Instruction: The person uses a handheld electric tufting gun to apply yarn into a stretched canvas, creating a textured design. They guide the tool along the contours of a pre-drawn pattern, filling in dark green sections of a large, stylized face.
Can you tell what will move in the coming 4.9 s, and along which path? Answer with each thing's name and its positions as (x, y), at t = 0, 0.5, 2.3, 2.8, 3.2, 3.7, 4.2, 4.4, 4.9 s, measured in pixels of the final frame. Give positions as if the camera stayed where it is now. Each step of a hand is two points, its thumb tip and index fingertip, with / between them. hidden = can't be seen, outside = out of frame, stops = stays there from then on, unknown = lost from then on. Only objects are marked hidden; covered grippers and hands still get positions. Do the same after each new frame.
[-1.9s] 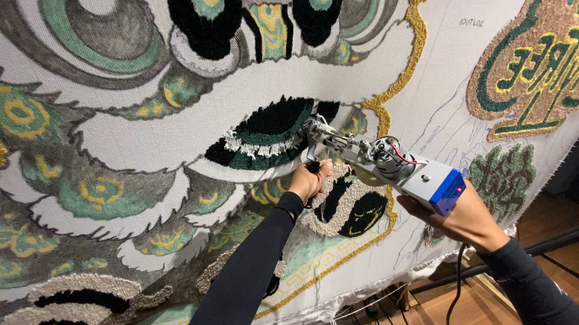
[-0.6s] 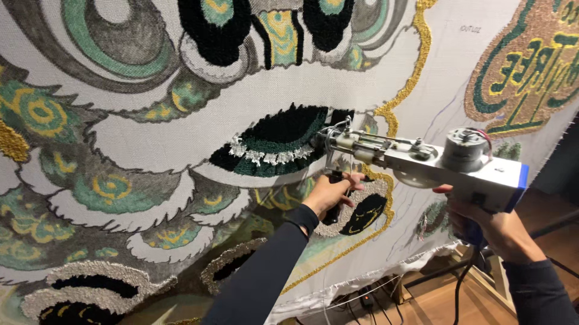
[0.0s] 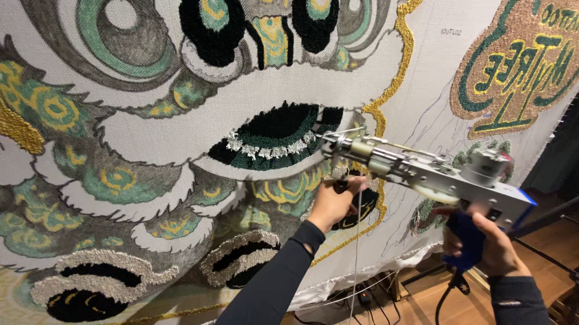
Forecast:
silver and blue tufting gun: (439, 183) (353, 185) (343, 200) (367, 226) (362, 212) (379, 193) (398, 198) (409, 196) (419, 192)
left hand: (359, 179)/(365, 179) (297, 205)/(300, 199) (298, 224)/(298, 224) (308, 236)/(305, 239) (309, 231)/(305, 230) (335, 207)/(336, 207) (337, 208)/(338, 211) (342, 206)/(343, 209) (348, 205)/(347, 213)
right hand: (476, 215)/(433, 212) (408, 177)/(394, 173) (394, 278)/(391, 290) unknown

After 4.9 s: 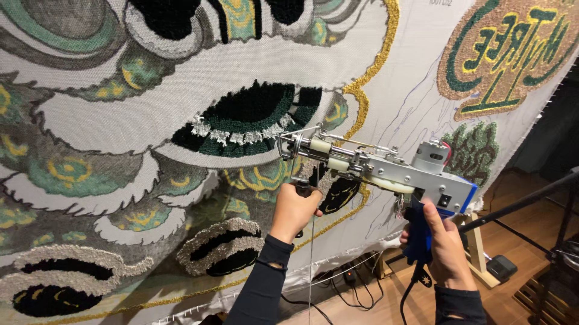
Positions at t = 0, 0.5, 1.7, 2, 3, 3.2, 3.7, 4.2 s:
silver and blue tufting gun: (394, 175) (389, 154) (405, 144) (401, 144) (400, 142) (399, 141) (394, 133) (374, 126)
left hand: (318, 191)/(318, 199) (322, 176)/(323, 179) (334, 158)/(329, 165) (331, 157)/(328, 165) (327, 156)/(325, 162) (326, 155)/(325, 161) (326, 149)/(325, 156) (316, 140)/(316, 144)
right hand: (429, 205)/(414, 211) (436, 180)/(403, 192) (420, 183)/(415, 179) (414, 181)/(411, 179) (413, 179)/(409, 177) (411, 178)/(411, 181) (400, 167)/(409, 178) (387, 155)/(390, 137)

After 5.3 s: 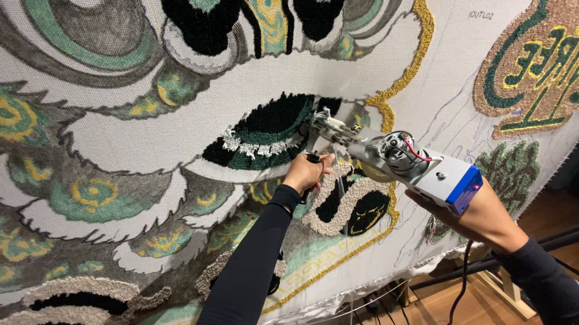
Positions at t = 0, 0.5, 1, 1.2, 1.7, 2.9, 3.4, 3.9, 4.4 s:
silver and blue tufting gun: (398, 164) (398, 161) (442, 158) (468, 163) (489, 161) (461, 176) (456, 174) (454, 174) (447, 170)
left hand: (333, 155)/(328, 160) (331, 156)/(331, 158) (358, 166)/(363, 167) (374, 171)/(378, 171) (381, 167)/(384, 170) (366, 194)/(368, 195) (366, 193)/(362, 197) (364, 192)/(360, 197) (361, 183)/(355, 190)
right hand: (412, 198)/(410, 172) (412, 199)/(411, 167) (459, 201)/(453, 187) (489, 209)/(479, 192) (502, 212)/(489, 196) (482, 225)/(473, 220) (479, 223)/(470, 219) (477, 224)/(467, 219) (468, 216)/(458, 214)

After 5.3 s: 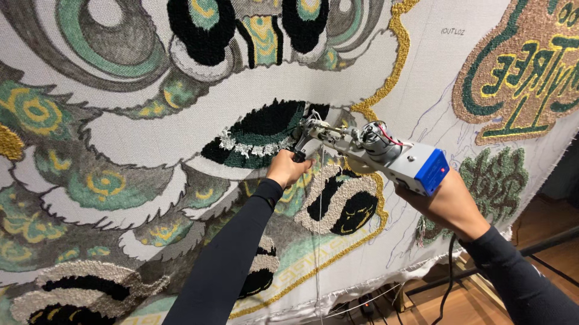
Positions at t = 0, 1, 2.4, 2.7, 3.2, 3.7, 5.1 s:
silver and blue tufting gun: (378, 153) (379, 155) (424, 159) (419, 156) (414, 155) (383, 154) (374, 156)
left hand: (314, 163)/(303, 172) (312, 160)/(301, 171) (346, 176)/(354, 177) (344, 180)/(345, 182) (343, 172)/(339, 180) (327, 162)/(320, 172) (312, 157)/(303, 167)
right hand: (397, 192)/(398, 168) (393, 193)/(397, 169) (449, 199)/(440, 196) (446, 197)/(438, 198) (428, 191)/(427, 193) (402, 192)/(403, 168) (389, 191)/(389, 172)

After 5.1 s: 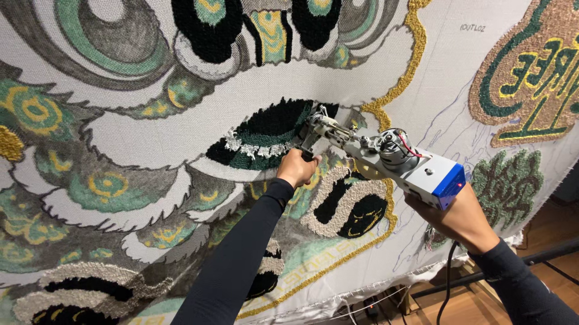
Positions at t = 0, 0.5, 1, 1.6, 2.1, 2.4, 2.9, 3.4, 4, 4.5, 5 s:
silver and blue tufting gun: (389, 160) (408, 157) (456, 156) (439, 162) (424, 157) (396, 161) (384, 156) (384, 158) (420, 158) (463, 164) (439, 162)
left hand: (321, 158)/(311, 168) (339, 163)/(337, 165) (361, 174)/(360, 177) (353, 182)/(352, 185) (350, 175)/(344, 180) (336, 164)/(327, 171) (324, 156)/(317, 166) (319, 158)/(315, 166) (346, 166)/(347, 165) (364, 179)/(368, 182) (361, 175)/(357, 180)
right hand: (406, 198)/(407, 178) (423, 196)/(419, 180) (471, 198)/(462, 188) (454, 202)/(449, 193) (441, 194)/(437, 188) (418, 198)/(422, 173) (408, 195)/(409, 174) (404, 197)/(407, 173) (435, 198)/(429, 185) (479, 212)/(472, 208) (457, 206)/(451, 199)

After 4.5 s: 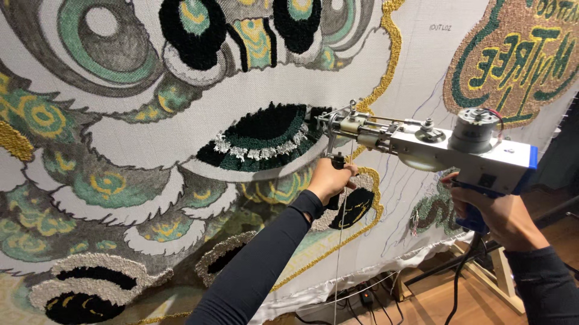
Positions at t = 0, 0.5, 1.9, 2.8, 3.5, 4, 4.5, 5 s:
silver and blue tufting gun: (439, 151) (417, 150) (368, 149) (394, 147) (439, 153) (420, 152) (402, 142) (385, 142)
left hand: (351, 170)/(354, 173) (348, 167)/(344, 172) (309, 152)/(309, 161) (329, 155)/(331, 156) (353, 168)/(353, 169) (344, 172)/(347, 175) (340, 159)/(334, 166) (319, 151)/(311, 162)
right hand: (455, 194)/(449, 191) (434, 188)/(429, 183) (386, 186)/(387, 165) (408, 184)/(405, 166) (450, 192)/(440, 180) (435, 189)/(430, 183) (418, 180)/(416, 171) (398, 180)/(403, 157)

